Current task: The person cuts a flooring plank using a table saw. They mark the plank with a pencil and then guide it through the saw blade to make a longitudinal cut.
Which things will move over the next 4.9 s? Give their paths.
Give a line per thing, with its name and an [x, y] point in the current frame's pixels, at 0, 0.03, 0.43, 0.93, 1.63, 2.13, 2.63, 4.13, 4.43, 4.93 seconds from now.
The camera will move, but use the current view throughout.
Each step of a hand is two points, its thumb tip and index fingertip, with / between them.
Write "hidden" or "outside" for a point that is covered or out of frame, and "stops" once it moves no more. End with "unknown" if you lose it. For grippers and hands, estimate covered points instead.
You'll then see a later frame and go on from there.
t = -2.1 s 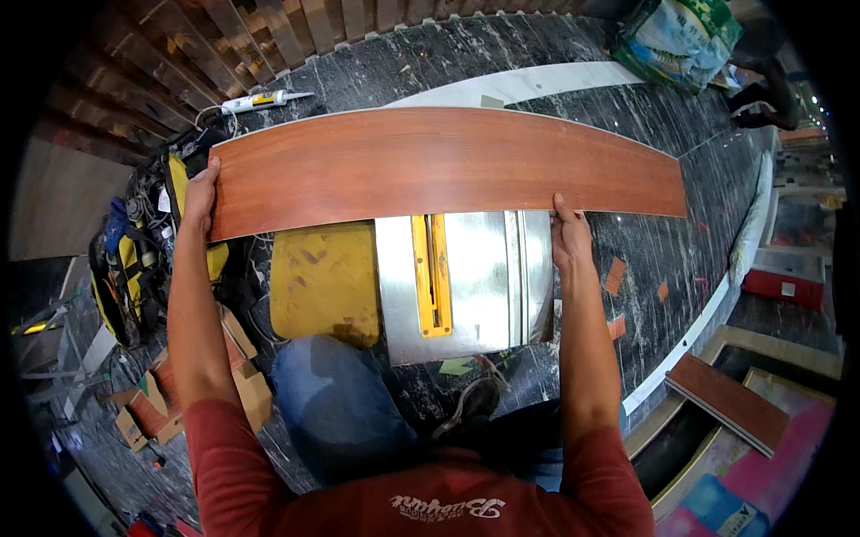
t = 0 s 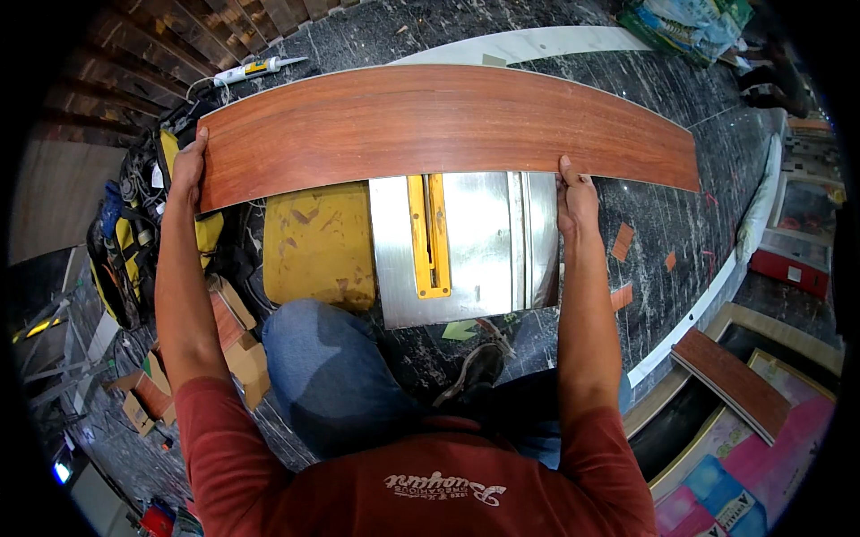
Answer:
long reddish wood-grain flooring plank: [457, 119] [457, 119] [456, 120] [455, 121] [451, 126] [449, 132] [451, 136] [449, 161] [451, 167] [452, 175]
left hand: [206, 128]/[216, 138] [206, 128]/[216, 139] [206, 128]/[217, 138] [206, 129]/[218, 139] [206, 133]/[218, 144] [206, 135]/[219, 145] [207, 139]/[218, 150] [204, 159]/[214, 167] [203, 165]/[215, 172] [202, 171]/[215, 178]
right hand: [563, 156]/[560, 152] [563, 156]/[560, 152] [562, 156]/[560, 153] [565, 159]/[562, 156] [565, 165]/[561, 161] [565, 169]/[562, 169] [566, 178]/[564, 177] [567, 204]/[563, 201] [567, 209]/[562, 207] [568, 217]/[564, 218]

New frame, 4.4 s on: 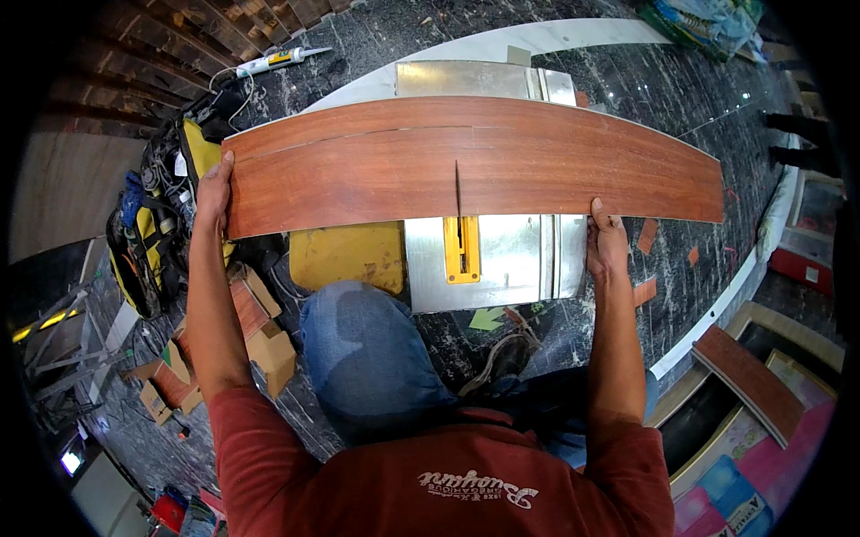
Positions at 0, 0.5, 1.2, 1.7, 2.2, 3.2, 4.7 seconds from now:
long reddish wood-grain flooring plank: [482, 154] [483, 162] [481, 171] [481, 175] [482, 180] [486, 184] [499, 89]
rectangular wood-grain plank offcut: hidden hidden hidden hidden hidden [347, 207] [242, 366]
left hand: [230, 152]/[242, 159] [229, 158]/[241, 166] [228, 166]/[241, 174] [229, 171]/[242, 181] [229, 173]/[240, 182] [230, 174]/[244, 186] [105, 267]/[103, 251]
right hand: [596, 198]/[591, 197] [597, 207]/[593, 208] [594, 218]/[591, 219] [597, 217]/[592, 221] [596, 227]/[592, 222] [599, 229]/[596, 230] [656, 114]/[652, 91]

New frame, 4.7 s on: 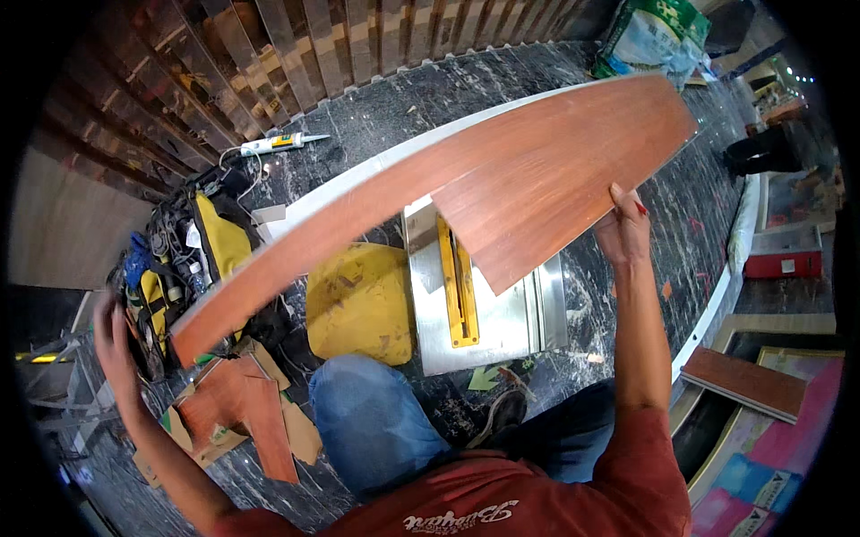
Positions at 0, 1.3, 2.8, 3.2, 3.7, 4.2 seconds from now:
long reddish wood-grain flooring plank: [490, 181] [487, 169] [533, 209] [539, 209] [534, 199] [522, 205]
red pencil: [640, 208] hidden [580, 238] [579, 231] [565, 230] [559, 236]
steel table saw with yellow insert: [481, 289] [504, 282] [525, 286] stops
left hand: [128, 316]/[124, 300] [483, 104]/[475, 99] [512, 185]/[502, 171] [513, 193]/[511, 176] [495, 191]/[497, 175] [497, 196]/[495, 182]
right hand: [615, 186]/[611, 166] [590, 248]/[574, 259] [573, 228]/[578, 222] [562, 233]/[578, 218] [557, 225]/[563, 215] [557, 229]/[563, 222]

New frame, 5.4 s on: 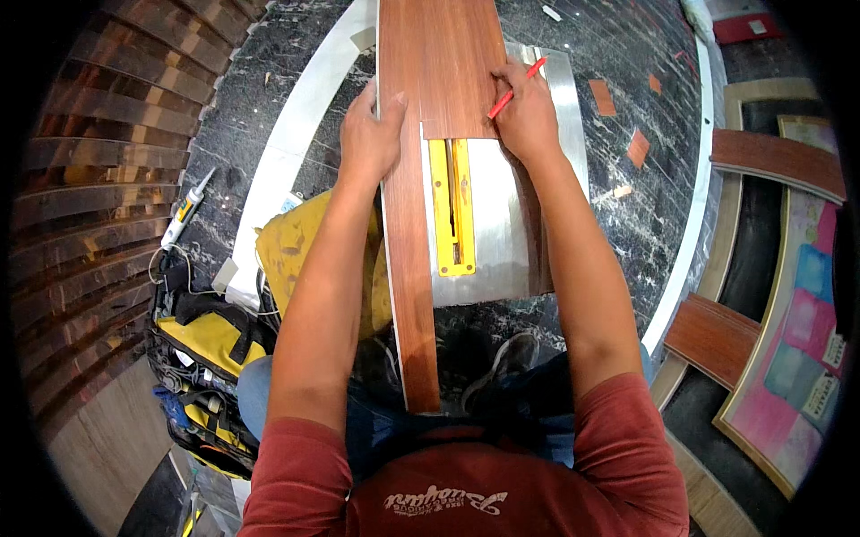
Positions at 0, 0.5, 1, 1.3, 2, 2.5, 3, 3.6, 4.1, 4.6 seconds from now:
long reddish wood-grain flooring plank: [441, 101] [441, 104] [443, 111] [444, 114] [444, 113] [446, 88] [451, 100] [455, 111] [455, 120] [449, 93]
red pencil: [516, 89] [516, 92] [519, 100] [519, 105] [519, 103] [518, 79] [527, 90] [533, 100] [535, 108] [524, 85]
left hand: [402, 98]/[378, 83] [404, 101]/[377, 87] [403, 108]/[378, 94] [404, 111]/[377, 97] [403, 108]/[376, 94] [405, 87]/[373, 68] [409, 99]/[381, 68] [414, 112]/[385, 78] [413, 121]/[386, 85] [408, 94]/[382, 62]
right hand: [499, 82]/[499, 72] [499, 94]/[500, 76] [503, 99]/[501, 83] [503, 99]/[500, 87] [504, 95]/[500, 82] [503, 76]/[500, 63] [510, 92]/[508, 71] [516, 95]/[510, 81] [516, 103]/[513, 89] [505, 91]/[504, 69]

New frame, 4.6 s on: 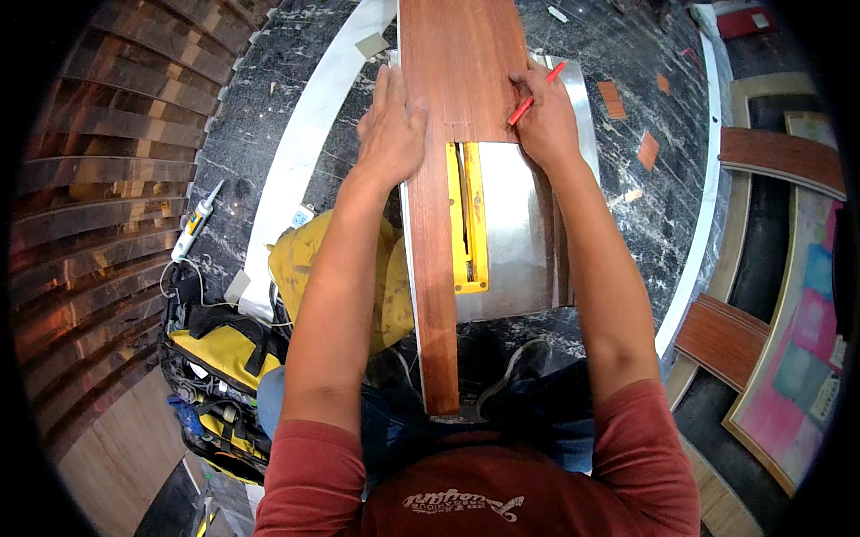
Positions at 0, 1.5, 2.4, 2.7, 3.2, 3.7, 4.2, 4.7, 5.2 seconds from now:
long reddish wood-grain flooring plank: [461, 103] [461, 115] [457, 98] [457, 109] [459, 124] [458, 130] [455, 108] [453, 116] [455, 126]
red pencil: [536, 94] [536, 105] [530, 88] [532, 100] [535, 116] [536, 120] [530, 100] [531, 108] [531, 119]
right hand: [517, 100]/[516, 77] [517, 114]/[517, 86] [512, 97]/[511, 74] [510, 112]/[512, 82] [514, 127]/[514, 96] [518, 125]/[516, 99] [511, 108]/[511, 82] [511, 117]/[511, 90] [510, 134]/[513, 100]

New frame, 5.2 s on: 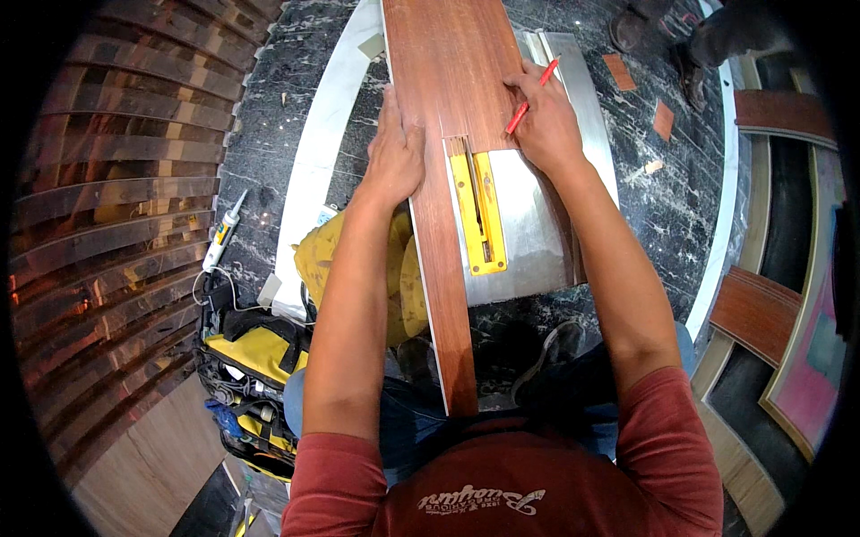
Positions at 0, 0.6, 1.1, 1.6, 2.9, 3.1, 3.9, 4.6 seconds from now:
long reddish wood-grain flooring plank: [458, 113] [459, 86] [468, 94] [472, 105] [468, 101] [462, 100] [574, 30] [572, 77]
red pencil: [532, 97] [528, 71] [539, 76] [544, 87] [550, 81] [548, 74] [667, 81] [592, 83]
left hand: [416, 119]/[386, 91] [419, 85]/[390, 63] [425, 98]/[395, 70] unknown
right hand: [514, 114]/[511, 80] [516, 80]/[511, 55] [525, 86]/[517, 61] [529, 98]/[522, 72] [530, 92]/[523, 66] [535, 86]/[526, 62] [643, 48]/[630, 64] [544, 71]/[545, 101]

